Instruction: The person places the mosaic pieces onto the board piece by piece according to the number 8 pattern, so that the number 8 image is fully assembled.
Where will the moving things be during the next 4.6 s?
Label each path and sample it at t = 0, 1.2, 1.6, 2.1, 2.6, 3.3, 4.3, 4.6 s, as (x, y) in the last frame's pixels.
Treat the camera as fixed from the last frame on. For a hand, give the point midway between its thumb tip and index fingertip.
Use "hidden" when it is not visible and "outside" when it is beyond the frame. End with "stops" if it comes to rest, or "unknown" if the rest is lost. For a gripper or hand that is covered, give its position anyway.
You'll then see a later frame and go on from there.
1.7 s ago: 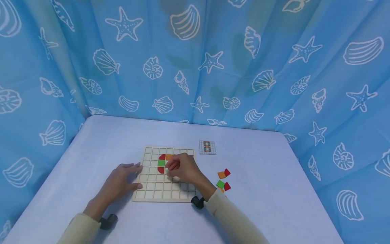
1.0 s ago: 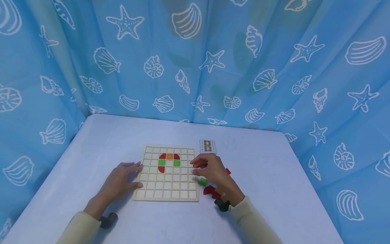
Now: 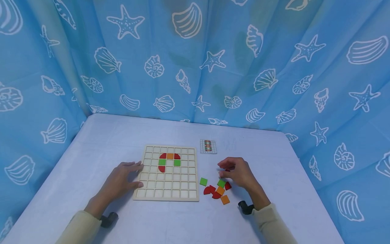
orange square tile: hidden (214, 175) (205, 171) (195, 170) (184, 167) (172, 168) (169, 170) (169, 169)
right hand: (221, 167) (217, 172) (209, 168) (199, 166) (189, 165) (178, 165) stops

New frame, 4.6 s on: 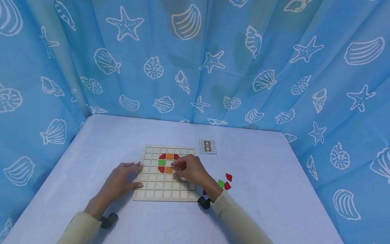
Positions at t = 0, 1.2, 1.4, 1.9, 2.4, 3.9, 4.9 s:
red quarter-circle tile: (229, 178) hidden hidden (229, 176) (229, 174) (231, 170) (221, 174)
right hand: (176, 168) (213, 171) (220, 171) (230, 174) (229, 173) (230, 170) (225, 170)

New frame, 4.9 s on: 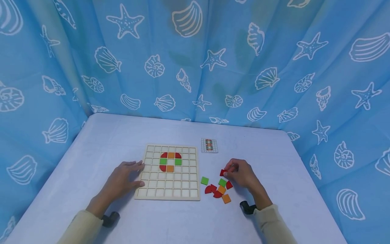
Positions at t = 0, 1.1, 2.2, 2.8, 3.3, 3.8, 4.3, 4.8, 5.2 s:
red quarter-circle tile: (223, 173) (198, 166) (178, 168) stops
right hand: (227, 169) (201, 162) (183, 165) (184, 164) (200, 161) (210, 172) (215, 183) (215, 185) (211, 181)

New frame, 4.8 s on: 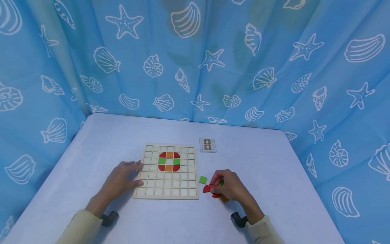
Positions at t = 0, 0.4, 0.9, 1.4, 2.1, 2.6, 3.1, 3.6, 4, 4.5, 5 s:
red quarter-circle tile: (212, 186) (209, 183) (196, 179) (182, 174) (168, 172) (162, 176) stops
right hand: (213, 184) (210, 180) (200, 174) (187, 170) (174, 169) (168, 171) (166, 173) (175, 170) (188, 167) (204, 171) (219, 180)

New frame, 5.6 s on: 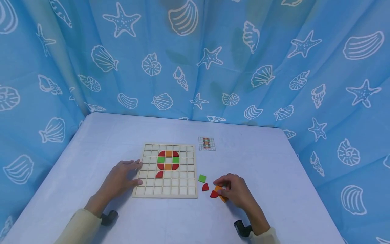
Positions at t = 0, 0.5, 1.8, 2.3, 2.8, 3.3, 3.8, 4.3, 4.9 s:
orange square tile: (218, 189) (218, 189) (191, 174) (179, 171) (169, 174) stops
right hand: (218, 185) (217, 185) (196, 170) (184, 166) (174, 170) (173, 171) (175, 169) (193, 166) (210, 174)

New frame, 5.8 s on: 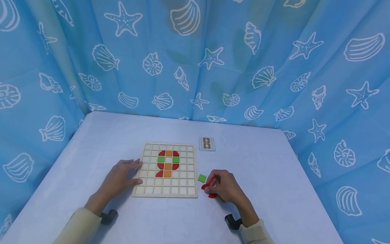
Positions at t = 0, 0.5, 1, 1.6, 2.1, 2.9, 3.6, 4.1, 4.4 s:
red quarter-circle tile: (205, 186) (193, 179) (181, 174) (174, 174) stops
green square tile: (202, 178) (202, 178) (202, 178) (202, 178) (202, 178) (202, 178) (201, 178) (198, 175) (189, 175)
right hand: (208, 183) (199, 176) (186, 171) (180, 171) (184, 167) (206, 167) (204, 177) (202, 172) (194, 171)

